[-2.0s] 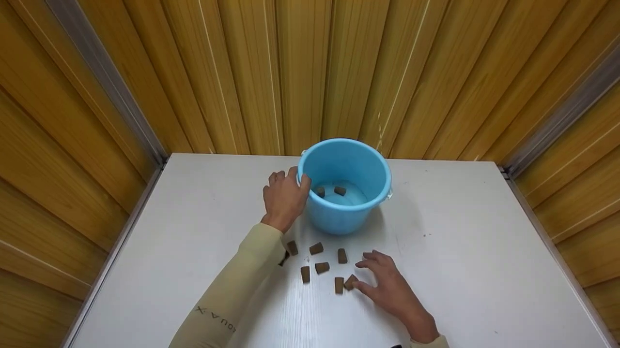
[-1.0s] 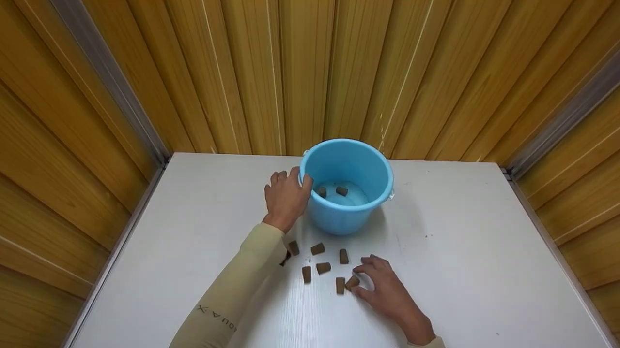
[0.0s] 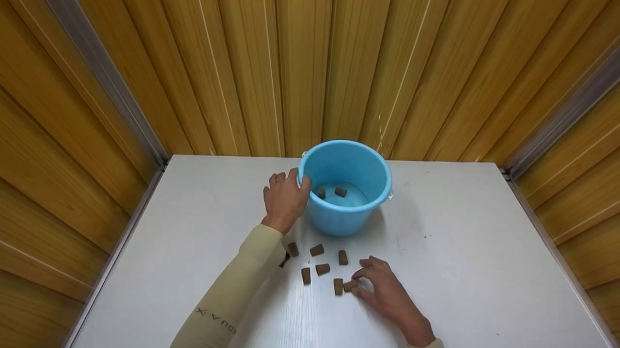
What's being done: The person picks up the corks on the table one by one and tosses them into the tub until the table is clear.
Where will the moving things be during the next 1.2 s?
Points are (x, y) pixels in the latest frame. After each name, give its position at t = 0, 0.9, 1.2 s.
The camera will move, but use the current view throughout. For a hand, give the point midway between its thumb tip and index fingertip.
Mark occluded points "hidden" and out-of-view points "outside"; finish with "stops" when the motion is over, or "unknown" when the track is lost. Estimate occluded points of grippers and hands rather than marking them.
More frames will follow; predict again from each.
brown cork: (351, 285) (351, 271) (354, 258)
right hand: (357, 289) (360, 275) (362, 263)

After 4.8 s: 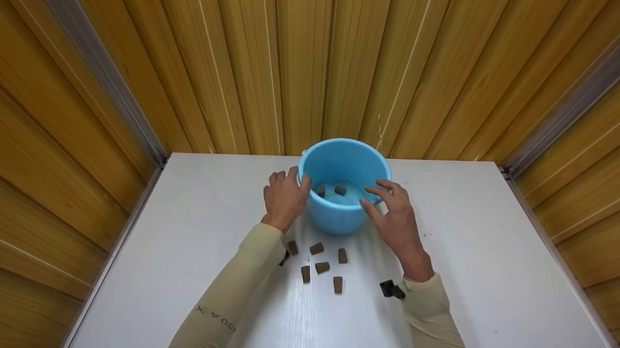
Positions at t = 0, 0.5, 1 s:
right hand: (369, 199) (370, 199) (387, 188)

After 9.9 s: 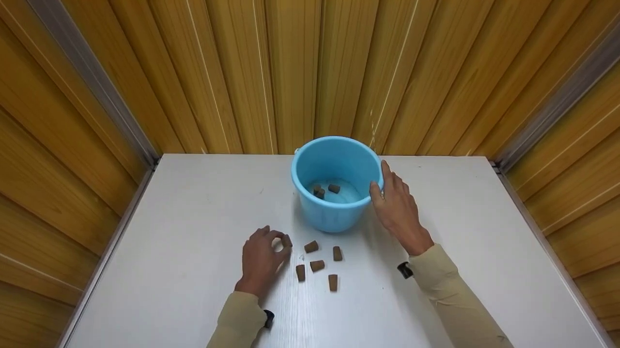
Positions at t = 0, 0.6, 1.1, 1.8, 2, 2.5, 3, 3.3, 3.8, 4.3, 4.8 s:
brown cork: (286, 242) (285, 233) (284, 226) (284, 217) (284, 213) (283, 206) (287, 197) (288, 193) (294, 185) (302, 179) (306, 176)
left hand: (290, 246) (289, 238) (288, 231) (288, 222) (288, 219) (288, 212) (292, 202) (293, 197) (298, 190) (305, 183) (310, 182)

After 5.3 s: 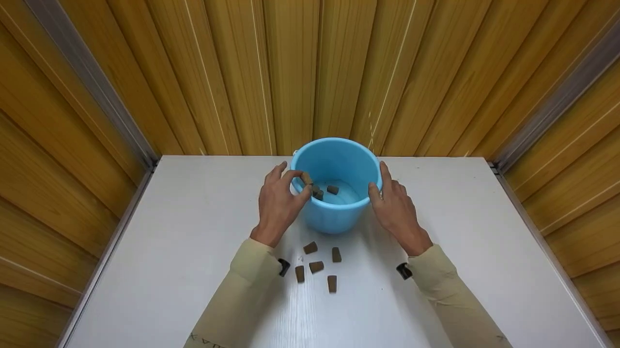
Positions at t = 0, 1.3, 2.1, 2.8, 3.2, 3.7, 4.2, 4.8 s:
brown cork: (307, 179) (341, 193) stops
left hand: (310, 183) (310, 184) (299, 190) (296, 206) (295, 221) (298, 237) (302, 251) (305, 261)

